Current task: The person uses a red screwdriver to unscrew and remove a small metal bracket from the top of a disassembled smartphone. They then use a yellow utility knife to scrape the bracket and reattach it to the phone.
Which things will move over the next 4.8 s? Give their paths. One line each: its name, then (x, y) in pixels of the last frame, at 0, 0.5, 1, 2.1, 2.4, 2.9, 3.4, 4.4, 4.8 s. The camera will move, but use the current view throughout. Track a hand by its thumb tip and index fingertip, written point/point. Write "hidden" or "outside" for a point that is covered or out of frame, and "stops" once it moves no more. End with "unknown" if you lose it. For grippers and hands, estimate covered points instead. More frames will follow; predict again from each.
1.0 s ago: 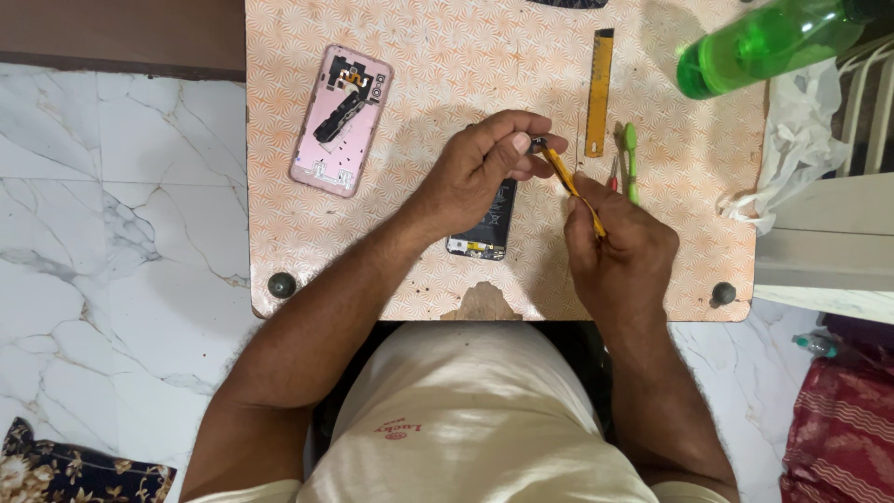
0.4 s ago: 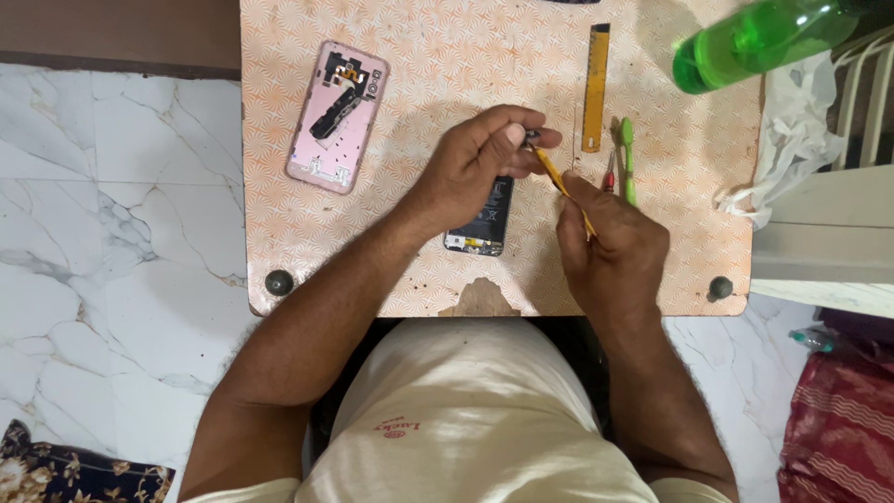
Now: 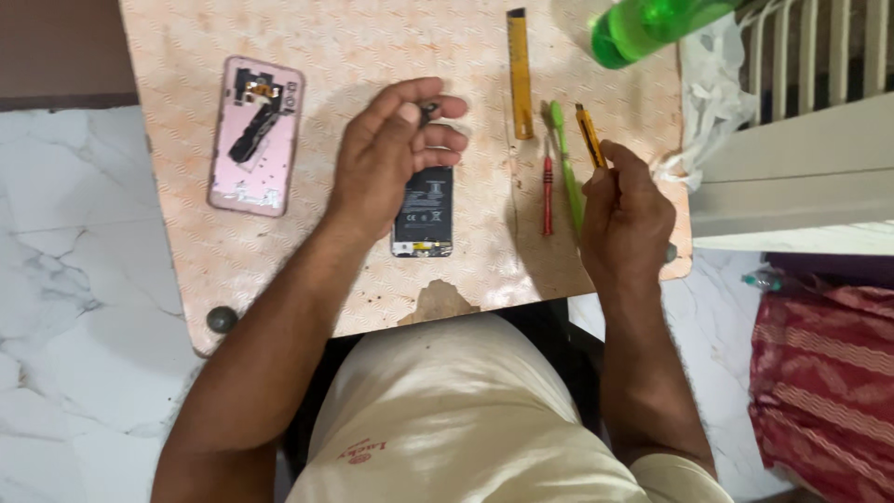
yellow utility knife: (594, 148) (611, 155) (645, 153) stops
small black metal bracket: (427, 110) (418, 119) (410, 131) hidden hidden (474, 149) (460, 120) (457, 129) (467, 117)
disassembled smartphone with exposed battery: (425, 187) (425, 187) (425, 187) (425, 187) (425, 187) (425, 187) (425, 187) (437, 199) (444, 203)
left hand: (411, 104)/(441, 86) (398, 98)/(427, 92) (361, 85)/(440, 97) (405, 127)/(468, 98) (424, 162)/(463, 94) (462, 128)/(461, 124) (443, 105)/(441, 109) (427, 275)/(409, 197) (428, 276)/(418, 198)
right hand: (597, 173)/(602, 150) (618, 179)/(621, 156) (543, 202)/(551, 174) (439, 159)/(433, 137) (444, 163)/(448, 152) (492, 172)/(485, 144) (478, 139)/(478, 130) (469, 138)/(474, 136) (478, 129)/(483, 127)

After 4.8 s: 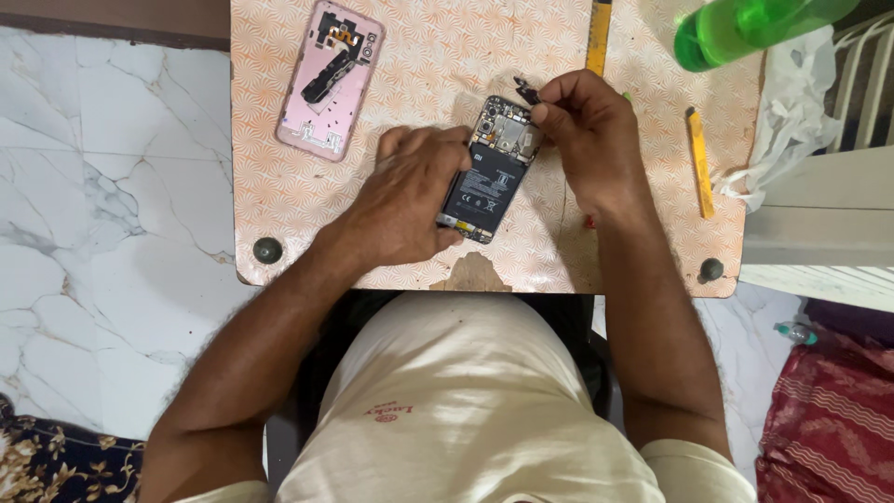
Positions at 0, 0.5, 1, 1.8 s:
small black metal bracket: (527, 92) (532, 98) (536, 125) (511, 122)
left hand: (458, 243)/(464, 162) (502, 151)/(510, 105) (501, 156)/(514, 118) (501, 130)/(511, 123)
right hand: (535, 105)/(540, 104) (540, 113)/(545, 110) (548, 142)/(556, 123) (541, 133)/(536, 116)

